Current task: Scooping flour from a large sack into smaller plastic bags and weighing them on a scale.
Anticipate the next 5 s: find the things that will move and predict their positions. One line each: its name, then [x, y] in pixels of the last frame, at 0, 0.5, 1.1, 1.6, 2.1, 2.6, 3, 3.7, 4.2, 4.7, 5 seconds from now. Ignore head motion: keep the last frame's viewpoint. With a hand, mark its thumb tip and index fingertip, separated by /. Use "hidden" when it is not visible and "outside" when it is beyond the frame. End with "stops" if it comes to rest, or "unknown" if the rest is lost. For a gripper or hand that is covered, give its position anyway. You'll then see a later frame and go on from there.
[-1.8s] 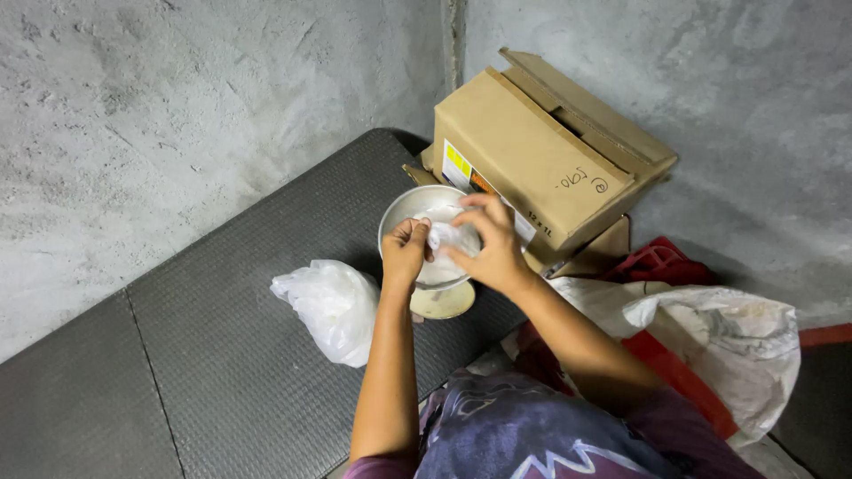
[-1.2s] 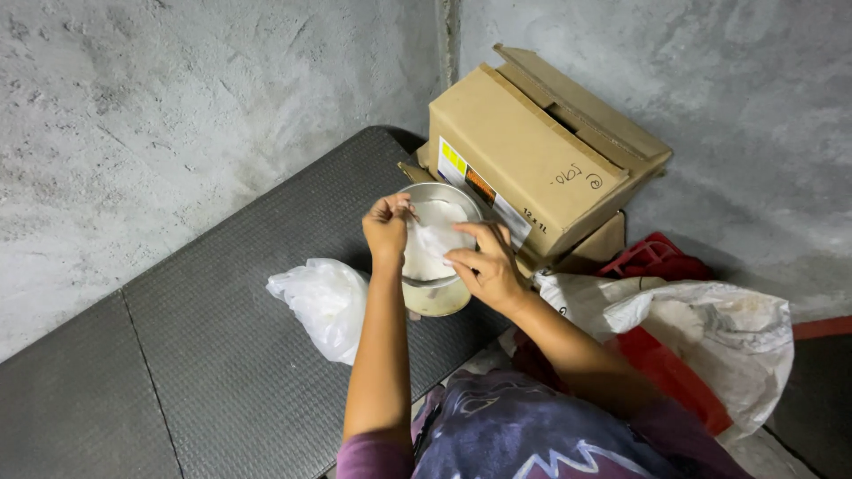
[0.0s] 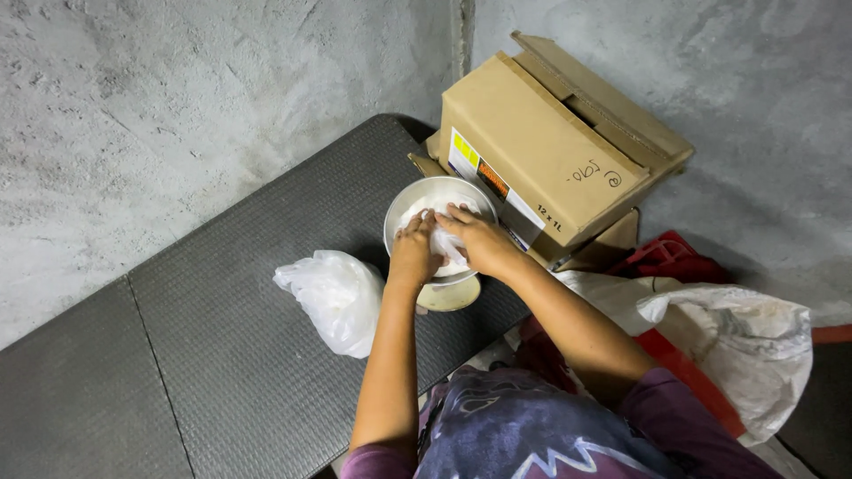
small filled bag of flour: [442, 237] [442, 240] [429, 224] [269, 286] [245, 288] [234, 252] [226, 249] [229, 265] stops
thin translucent plastic bag: hidden hidden hidden hidden hidden hidden hidden hidden hidden [290, 343] [308, 344]
left hand: [445, 262]/[430, 211] [429, 246]/[422, 225] [378, 216]/[373, 213] [178, 282]/[174, 280] [176, 283]/[175, 284] [185, 252]/[182, 253] [185, 257]/[178, 248] [234, 303]/[224, 300] [234, 311]/[228, 315] [313, 393]/[308, 385] [297, 353]/[272, 334]
right hand: [463, 251]/[436, 214] [463, 238]/[446, 225] [430, 202]/[421, 196] [241, 265]/[233, 261] [212, 270]/[208, 267] [214, 238]/[207, 235] [217, 243]/[206, 238] [266, 283]/[260, 278] [302, 325]/[300, 317] [337, 340]/[327, 311] [349, 349]/[328, 328]

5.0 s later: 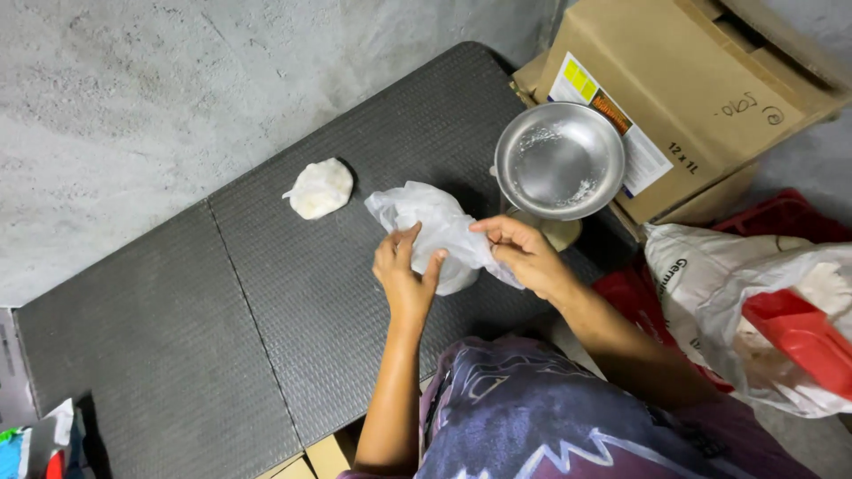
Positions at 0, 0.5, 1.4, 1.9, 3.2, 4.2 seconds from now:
thin translucent plastic bag: [453, 245] [455, 255] [537, 237] [605, 175] [556, 151] [561, 148]
left hand: [441, 253]/[419, 230] [397, 248]/[398, 241] [462, 221]/[468, 213] [537, 192]/[539, 175] [513, 189]/[509, 140] [569, 191]/[554, 160]
right hand: [491, 255]/[472, 231] [509, 248]/[499, 247] [592, 239]/[588, 206] [702, 129]/[681, 128] [610, 155]/[578, 109] [610, 164]/[597, 139]

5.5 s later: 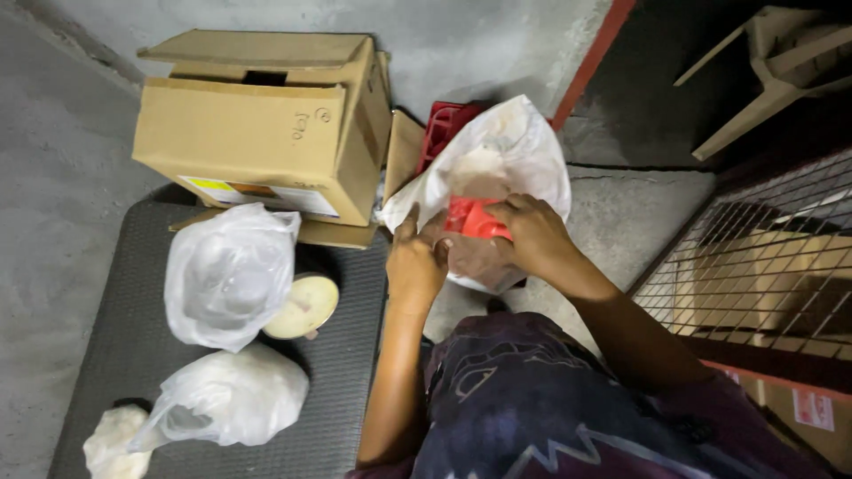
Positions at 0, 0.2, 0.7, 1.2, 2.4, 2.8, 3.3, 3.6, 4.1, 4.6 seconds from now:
thin translucent plastic bag: [230, 275] [230, 275] [230, 275] [230, 275] [230, 275] [230, 275] [230, 275] [230, 275] [230, 275] [204, 297]
red plastic scoop: [479, 220] [486, 217] [497, 195] [473, 180] [480, 248] [468, 243] [497, 218] [499, 211] [368, 246] [207, 287]
left hand: [448, 245]/[442, 211] [456, 245]/[450, 220] [421, 237]/[429, 219] [417, 240]/[425, 220] [423, 239]/[431, 218] [421, 238]/[429, 217] [424, 236]/[431, 223] [408, 225]/[409, 209] [259, 301]/[242, 286] [195, 355]/[160, 336]
right hand: [496, 238]/[484, 206] [514, 228]/[500, 208] [503, 178]/[510, 179] [491, 183]/[492, 185] [501, 257]/[505, 247] [483, 250]/[487, 239] [522, 227]/[530, 214] [530, 220]/[539, 205] [403, 245]/[410, 227] [223, 292]/[224, 270]

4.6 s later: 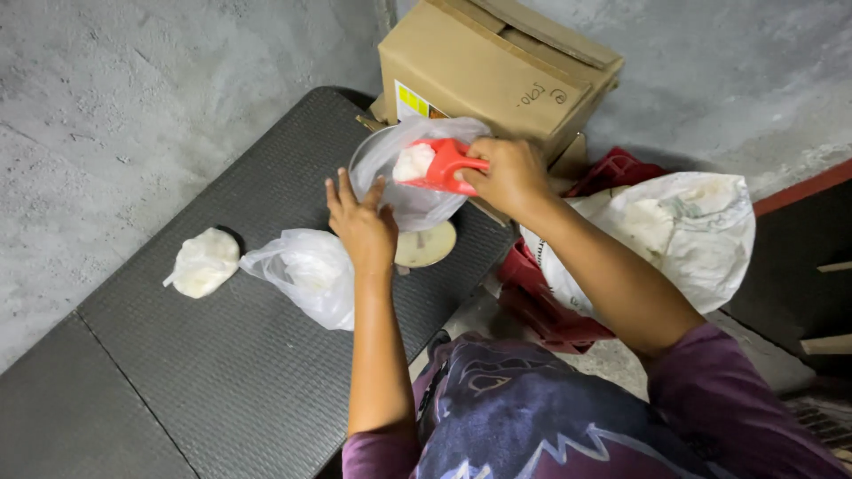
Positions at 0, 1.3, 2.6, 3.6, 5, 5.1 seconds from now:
thin translucent plastic bag: [415, 173] [416, 163] [469, 146] stops
red plastic scoop: [441, 165] [436, 150] [762, 249] [705, 199] [675, 265] [694, 256]
left hand: [388, 212]/[381, 179] [392, 199]/[380, 152] [655, 239]/[663, 209] [628, 227]/[628, 225] [669, 297]/[665, 270] [667, 320]/[665, 294]
right hand: [459, 176]/[471, 160] [456, 159]/[460, 158] [794, 274]/[809, 269] [697, 223]/[702, 223] [673, 265]/[674, 249] [698, 248]/[699, 239]

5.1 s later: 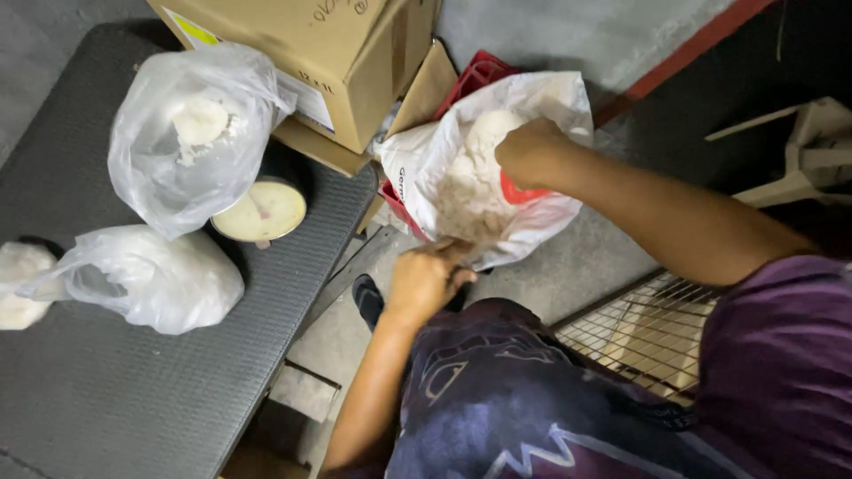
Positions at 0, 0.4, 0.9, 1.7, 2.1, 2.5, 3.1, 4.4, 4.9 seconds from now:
thin translucent plastic bag: [194, 137] [194, 137] [194, 137] [194, 137] [194, 137] [194, 137] [194, 137] [194, 137] [176, 174]
red plastic scoop: [522, 188] [522, 193] [501, 207] [491, 181] [489, 187] [521, 152] [490, 175] [330, 173] [162, 179]
left hand: [476, 276]/[472, 249] [480, 268]/[484, 254] [487, 275]/[488, 266] [447, 230]/[444, 202] [451, 235]/[445, 202] [452, 234]/[444, 201] [451, 234]/[442, 204] [249, 193]/[225, 161] [143, 241]/[116, 210]
right hand: [523, 179]/[524, 169] [517, 182]/[525, 180] [503, 200]/[518, 199] [494, 200]/[505, 188] [492, 204]/[503, 193] [519, 170]/[535, 164] [494, 189]/[503, 173] [370, 189]/[379, 170] [182, 191]/[191, 160]

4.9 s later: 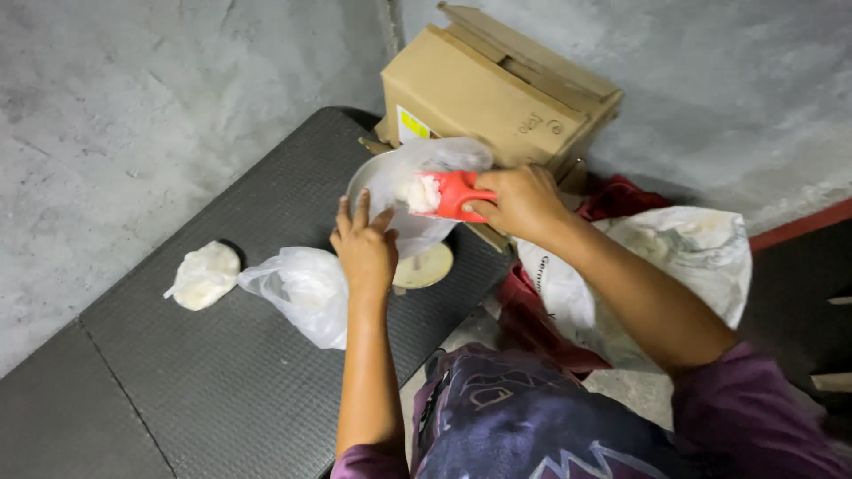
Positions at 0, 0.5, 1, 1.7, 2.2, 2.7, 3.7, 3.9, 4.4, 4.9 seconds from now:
thin translucent plastic bag: [415, 194] [416, 198] [409, 197] [428, 174] stops
red plastic scoop: [453, 196] [400, 190] [432, 187] [500, 200] [639, 223] [721, 297] [650, 281] [631, 277] [675, 287] [717, 298]
left hand: [392, 237]/[390, 208] [367, 224]/[366, 197] [370, 228]/[369, 195] [418, 229]/[407, 200] [486, 228]/[481, 214] [636, 304]/[641, 269] [626, 304]/[631, 258] [626, 305]/[635, 260] [628, 301]/[631, 260] [634, 292]/[629, 253]
right hand: [465, 208]/[476, 188] [412, 215]/[420, 213] [449, 197]/[460, 199] [521, 209]/[539, 206] [671, 248]/[683, 259] [736, 317]/[749, 307] [660, 296]/[670, 290] [633, 290]/[643, 284] [687, 305]/[699, 300] [743, 320]/[757, 328]

